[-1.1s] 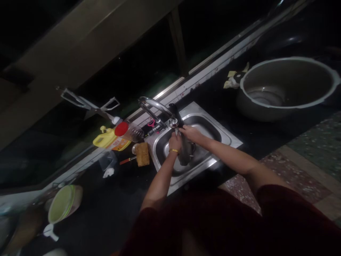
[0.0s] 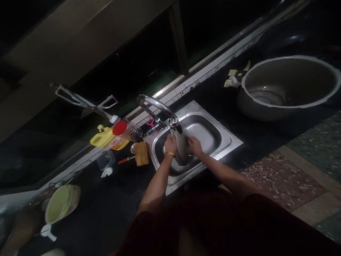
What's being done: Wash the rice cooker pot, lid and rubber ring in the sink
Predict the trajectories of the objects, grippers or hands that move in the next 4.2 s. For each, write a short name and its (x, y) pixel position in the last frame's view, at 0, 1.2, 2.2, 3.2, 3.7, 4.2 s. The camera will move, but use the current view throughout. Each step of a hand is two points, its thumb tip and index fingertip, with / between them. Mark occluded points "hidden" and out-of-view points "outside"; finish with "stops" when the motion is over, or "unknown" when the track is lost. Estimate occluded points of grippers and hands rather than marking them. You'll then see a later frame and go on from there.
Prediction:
left hand: (174, 135)/(175, 135) (172, 136)/(173, 136) (176, 135)/(176, 135) (181, 135)/(181, 134) (178, 135)/(179, 135) (174, 134)/(177, 133)
right hand: (189, 135)/(185, 134) (183, 131)/(181, 132) (180, 130)/(179, 131) (183, 127)/(183, 127) (183, 133)/(179, 132) (183, 135)/(177, 134)

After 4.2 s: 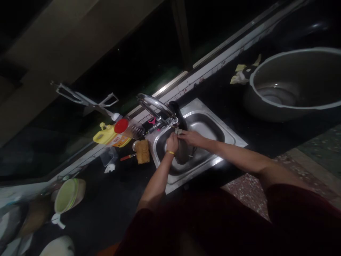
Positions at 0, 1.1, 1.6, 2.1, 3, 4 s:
left hand: (175, 134)/(178, 133) (172, 133)/(177, 136) (168, 133)/(172, 136) unknown
right hand: (184, 136)/(177, 134) (184, 138)/(177, 134) (178, 148)/(173, 144) (180, 136)/(178, 132) (185, 137)/(178, 135) (182, 142)/(177, 137)

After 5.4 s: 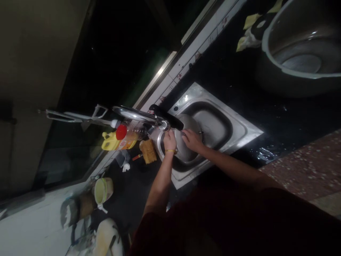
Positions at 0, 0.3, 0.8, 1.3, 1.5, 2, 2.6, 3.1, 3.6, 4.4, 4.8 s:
left hand: (170, 130)/(174, 132) (171, 130)/(175, 132) (172, 130)/(175, 132) (174, 131)/(176, 133) (172, 131)/(175, 134) (170, 134)/(173, 136) (171, 134)/(174, 137) (171, 134)/(175, 136) (171, 134)/(177, 137) (170, 133)/(173, 138) (168, 140)/(169, 141)
right hand: (184, 136)/(180, 132) (181, 131)/(178, 131) (180, 129)/(178, 130) (180, 131)/(177, 130) (185, 133)/(181, 131) (177, 134)/(176, 133) (179, 132)/(179, 133) (182, 132)/(181, 133) (176, 133)/(174, 134) (184, 124)/(182, 125) (187, 131)/(184, 133)

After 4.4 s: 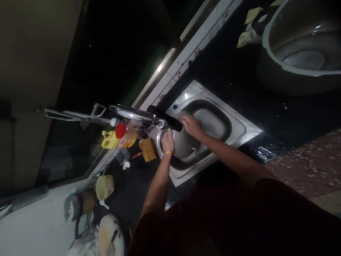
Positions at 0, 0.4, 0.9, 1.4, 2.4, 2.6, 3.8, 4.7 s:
left hand: (169, 131)/(172, 136) (167, 138)/(169, 139) (173, 133)/(170, 132) (172, 132)/(170, 131) (175, 132)/(173, 130) (176, 132)/(173, 130) (174, 137)/(171, 135) (175, 136)/(172, 135)
right hand: (183, 122)/(181, 123) (186, 129)/(183, 131) (182, 126)/(179, 127) (180, 134)/(178, 134) (183, 134)/(178, 131) (184, 133)/(179, 129) (181, 135)/(178, 135) (178, 132)/(179, 132)

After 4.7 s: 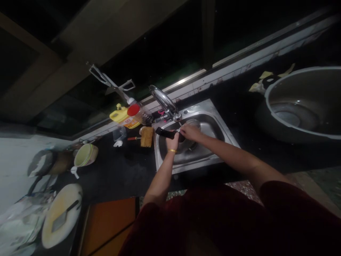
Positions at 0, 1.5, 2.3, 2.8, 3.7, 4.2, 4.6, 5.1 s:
left hand: (178, 133)/(175, 131) (181, 127)/(178, 126) (179, 125)/(177, 124) (177, 126)/(175, 125) stops
right hand: (181, 131)/(181, 132) (188, 129)/(184, 130) (186, 126)/(183, 127) (184, 125)/(181, 127) (185, 129)/(184, 132) (183, 125)/(183, 128) (188, 124)/(186, 125) (185, 130)/(182, 132)

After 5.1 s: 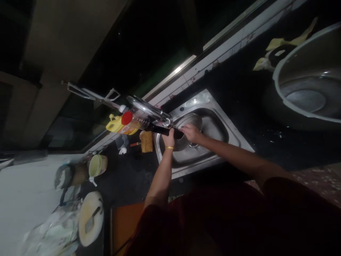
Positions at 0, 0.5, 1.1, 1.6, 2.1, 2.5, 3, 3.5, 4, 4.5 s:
metal cooker lid with black handle: (185, 132) (185, 133) (184, 135) (184, 135) (184, 134) (183, 133) (182, 135) (179, 137) (182, 139) (182, 133)
left hand: (172, 130)/(171, 128) (172, 130)/(170, 129) (173, 136)/(170, 134) (172, 138)/(169, 136) (167, 137)/(165, 135) (171, 136)/(168, 134) (168, 132)/(165, 132) (159, 130)/(161, 130) (163, 128)/(164, 129) (167, 125)/(167, 124)
right hand: (183, 132)/(180, 134) (184, 132)/(182, 134) (188, 119)/(184, 122) (177, 129)/(174, 129) unknown

